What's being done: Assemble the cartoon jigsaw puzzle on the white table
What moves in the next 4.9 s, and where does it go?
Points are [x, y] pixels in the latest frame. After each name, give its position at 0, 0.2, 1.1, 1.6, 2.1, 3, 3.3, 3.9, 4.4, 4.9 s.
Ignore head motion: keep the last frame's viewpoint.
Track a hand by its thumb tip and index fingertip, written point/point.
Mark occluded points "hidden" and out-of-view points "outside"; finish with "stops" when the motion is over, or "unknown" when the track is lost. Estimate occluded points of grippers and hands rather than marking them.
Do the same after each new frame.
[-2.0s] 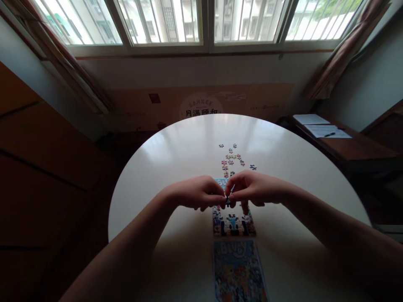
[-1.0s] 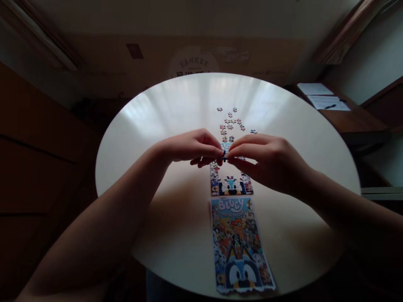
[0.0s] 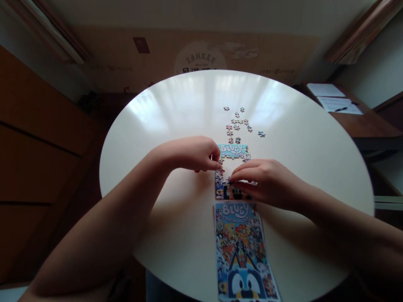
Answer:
dark blue jigsaw piece: [261, 134] [261, 134] [261, 134] [261, 134] [261, 134] [262, 141] [263, 143] [260, 146] [254, 158] [249, 162]
left hand: [220, 172]/[211, 173] [221, 176]/[214, 175] [224, 177]/[213, 176] [226, 178]/[213, 172] [225, 178]/[214, 173] [224, 156]/[210, 157] [223, 155]/[209, 156] [226, 156]/[212, 156] [247, 159]/[231, 165] [250, 163]/[243, 170]
right hand: [239, 184]/[231, 186] [239, 185]/[231, 189] [249, 177]/[236, 177] [281, 119]/[284, 105] [264, 136]/[259, 128] [266, 139]/[262, 137] [262, 144]/[263, 144] [261, 146]/[260, 145] [257, 156]/[259, 152] [255, 166]/[254, 166]

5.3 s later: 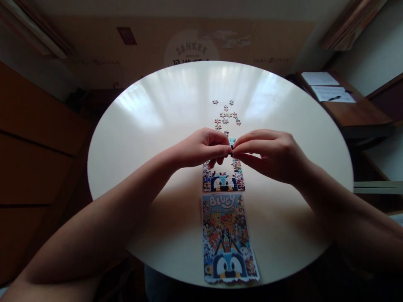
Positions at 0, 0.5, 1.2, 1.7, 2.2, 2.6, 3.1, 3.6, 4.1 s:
dark blue jigsaw piece: [232, 149] [235, 168] [229, 174] [228, 174] [228, 175] [231, 173] [229, 173] stops
left hand: [232, 152]/[225, 160] [222, 165]/[207, 163] [217, 174]/[208, 169] [217, 173]/[208, 169] [217, 174]/[208, 169] [206, 158]/[191, 154] [212, 173]/[199, 168] [217, 174]/[203, 171] [220, 175]/[204, 173]
right hand: [237, 159]/[233, 161] [241, 171]/[236, 175] [237, 177]/[235, 182] [236, 176]/[235, 182] [239, 178]/[236, 184] [242, 167]/[235, 171] [240, 175]/[232, 180] [239, 176]/[230, 181] [236, 177]/[230, 181]

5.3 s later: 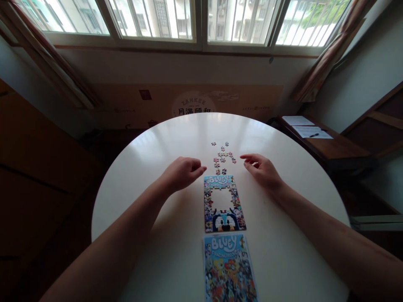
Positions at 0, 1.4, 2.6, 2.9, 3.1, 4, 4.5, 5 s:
multicolored jigsaw piece: [213, 143] [213, 143] [213, 143] [213, 143] [213, 143] [214, 144] [214, 144] [225, 204]
left hand: [206, 170]/[193, 178] [193, 161]/[197, 161] [189, 155]/[192, 149] [184, 154]/[186, 150] [184, 154]/[186, 149] [182, 152]/[185, 147] [184, 154]/[187, 151] [197, 163]/[201, 163]
right hand: [245, 163]/[240, 159] [232, 149]/[225, 143] [231, 144]/[226, 139] [233, 146]/[228, 143] [224, 146]/[218, 143] [219, 148]/[213, 144] [217, 146]/[210, 141] [230, 203]/[220, 198]

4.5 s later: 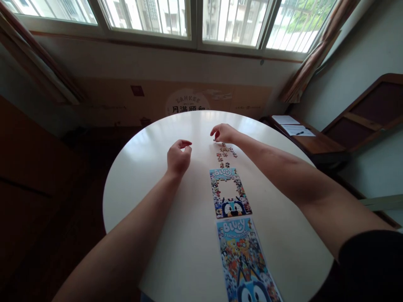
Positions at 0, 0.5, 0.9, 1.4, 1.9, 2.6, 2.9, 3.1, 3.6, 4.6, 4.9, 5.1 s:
multicolored jigsaw piece: [215, 139] [233, 191] [231, 191] [231, 194] [230, 193] [229, 193] [229, 193] [231, 193] [229, 194] [234, 193] stops
left hand: [188, 148]/[191, 145] [203, 156]/[207, 156] [220, 189]/[211, 188] [221, 199]/[211, 195] [219, 199]/[212, 197] [218, 199]/[212, 197] [219, 199]/[212, 197] [219, 200]/[212, 198] [219, 200]/[212, 198] [223, 192]/[212, 192] [227, 191]/[216, 191] [230, 191]/[218, 190]
right hand: [218, 141]/[211, 137] [237, 190]/[228, 186] [234, 190]/[225, 188] [238, 192]/[233, 197] [235, 193]/[234, 200] [235, 191]/[239, 198] [233, 189]/[237, 195] [235, 193]/[238, 198] [234, 195]/[235, 202] [244, 184]/[237, 187] [246, 186]/[241, 188] [251, 188]/[248, 190]

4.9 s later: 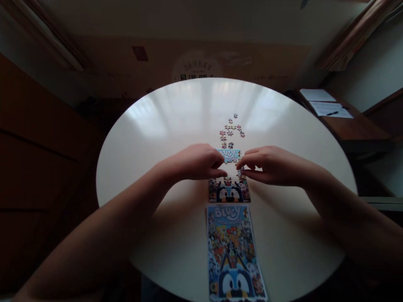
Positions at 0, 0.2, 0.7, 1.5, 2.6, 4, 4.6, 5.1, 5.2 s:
dark patterned jigsaw piece: [231, 145] [231, 145] [231, 145] [231, 145] [248, 150] [235, 169] [230, 172] [225, 179] [225, 180]
left hand: [223, 181]/[210, 179] [226, 180]/[213, 178] [229, 185]/[215, 180] [210, 154]/[198, 158] [212, 160]/[210, 158] [231, 172]/[227, 175] [226, 174]/[223, 179] [218, 178]/[215, 179] [219, 179]/[216, 180]
right hand: [245, 177]/[239, 179] [251, 180]/[247, 181] [252, 178]/[248, 178] [245, 176]/[238, 176] [250, 152]/[246, 149] [239, 175]/[239, 172] [237, 177]/[233, 180] [233, 181]/[231, 186] [233, 181]/[231, 186]

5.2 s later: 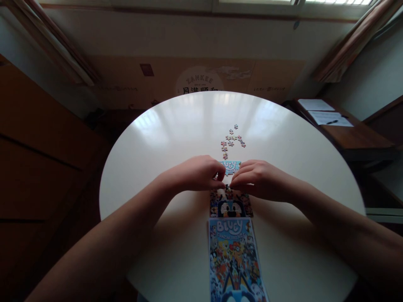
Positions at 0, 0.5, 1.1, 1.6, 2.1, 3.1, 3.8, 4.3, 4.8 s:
left hand: [221, 186]/[218, 187] [223, 185]/[219, 186] [222, 185]/[218, 185] [222, 186]/[218, 185] [220, 176]/[210, 176] [210, 156]/[199, 157] [206, 146]/[191, 152] [203, 141]/[188, 148] [203, 140]/[191, 148]
right hand: [235, 188]/[233, 194] [236, 186]/[237, 195] [235, 187]/[236, 195] [238, 188]/[241, 196] [244, 178]/[240, 182] [254, 159]/[276, 173] [254, 139]/[250, 128] [253, 141]/[253, 125] [250, 143]/[248, 128]

